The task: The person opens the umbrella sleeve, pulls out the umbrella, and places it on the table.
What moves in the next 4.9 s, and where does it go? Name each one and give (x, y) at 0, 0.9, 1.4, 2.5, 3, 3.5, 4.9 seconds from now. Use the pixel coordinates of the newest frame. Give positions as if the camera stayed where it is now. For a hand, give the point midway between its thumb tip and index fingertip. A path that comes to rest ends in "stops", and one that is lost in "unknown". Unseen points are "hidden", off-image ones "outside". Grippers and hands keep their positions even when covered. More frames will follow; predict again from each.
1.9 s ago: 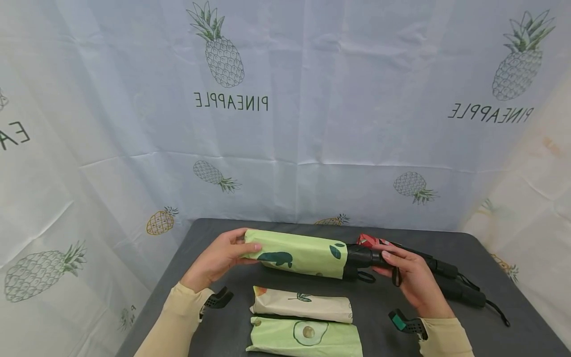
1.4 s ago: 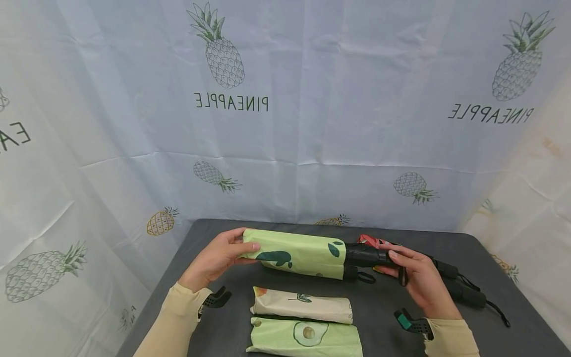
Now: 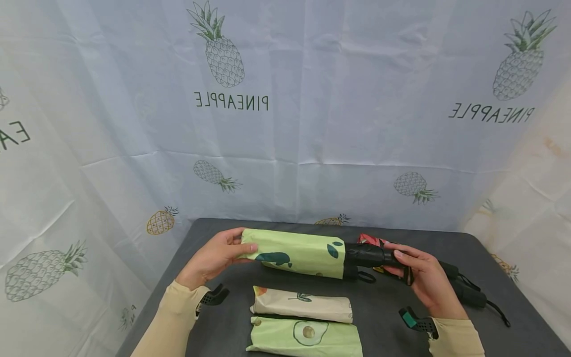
green sleeve with dark avocado print: (294, 250) (289, 245) (287, 242) (301, 282) (300, 283) (297, 276) (297, 276)
black and green folded umbrella: (368, 255) (367, 252) (368, 249) (449, 293) (449, 298) (449, 303) (449, 303)
left hand: (255, 244) (250, 245) (247, 246) (267, 273) (268, 275) (256, 254) (264, 263)
right hand: (394, 248) (408, 248) (419, 250) (507, 304) unknown

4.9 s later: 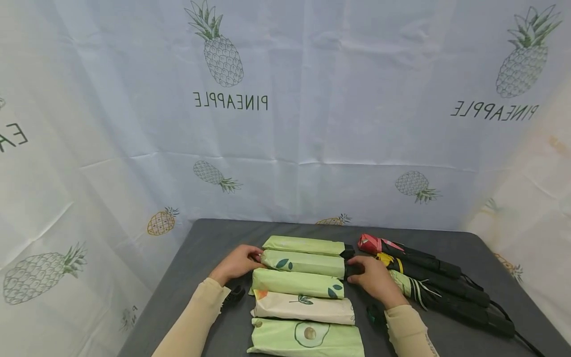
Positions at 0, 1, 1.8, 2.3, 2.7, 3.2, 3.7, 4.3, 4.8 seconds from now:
green sleeve with leaf print: (302, 263) (299, 243) (299, 246) stops
black and green folded umbrella: (350, 269) (353, 248) (355, 250) (357, 251) (356, 252) (359, 252) (359, 254) (365, 260) (367, 258)
left hand: (264, 264) (265, 243) (264, 241) (263, 239) (260, 235) (262, 242) stops
right hand: (348, 275) (354, 247) (353, 250) (354, 250) (356, 249) (357, 248) (361, 250) (373, 255) (385, 252)

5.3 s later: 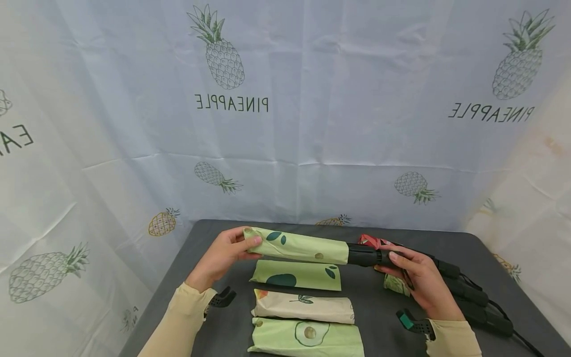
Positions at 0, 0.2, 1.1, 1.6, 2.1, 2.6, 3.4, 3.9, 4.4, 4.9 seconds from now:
green sleeve with leaf print: (297, 246) (297, 246) (294, 246) (291, 243) (291, 244) (295, 247) (299, 281) stops
black and green folded umbrella: (367, 257) (368, 257) (368, 254) (369, 253) (372, 255) (395, 264) (429, 305) (440, 318) (452, 332) (452, 332)
left hand: (260, 240) (260, 240) (256, 239) (254, 238) (254, 239) (258, 241) (267, 271) (266, 278) (254, 242) (270, 246)
right hand: (390, 251) (391, 252) (397, 251) (405, 251) (412, 253) (446, 268) (492, 321) unknown

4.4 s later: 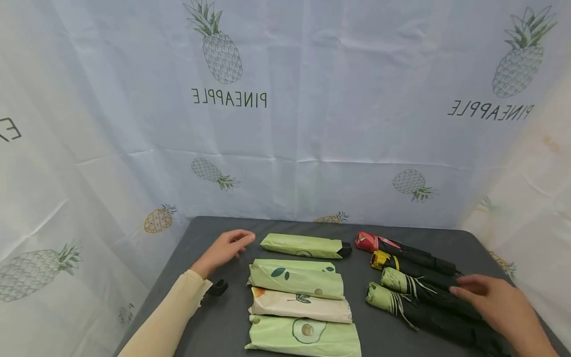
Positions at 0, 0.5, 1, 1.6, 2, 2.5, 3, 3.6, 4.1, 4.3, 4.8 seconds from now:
slim black folded umbrella: (346, 249) (346, 249) (344, 251) (345, 242) (349, 248) (352, 246) (353, 249) (355, 250) stops
left hand: (252, 239) (267, 244) (272, 248) (260, 236) (259, 246) stops
right hand: (457, 293) (349, 249) (343, 255) (342, 248) (349, 252) (349, 249) (350, 252) (351, 251) (353, 251) stops

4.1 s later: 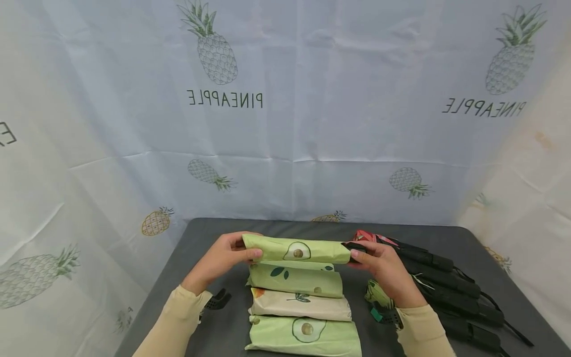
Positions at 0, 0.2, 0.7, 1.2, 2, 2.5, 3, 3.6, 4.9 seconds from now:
green sleeve with avocado half print: (296, 249) (297, 249) (296, 248) (296, 247) (293, 246) (291, 245) (288, 244) stops
left hand: (260, 247) (261, 248) (260, 248) (259, 248) (257, 247) (255, 247) (254, 245) (252, 244) (249, 243)
right hand: (350, 249) (351, 249) (354, 247) (358, 245) (362, 245) (364, 243) (369, 242) (373, 241) (375, 240)

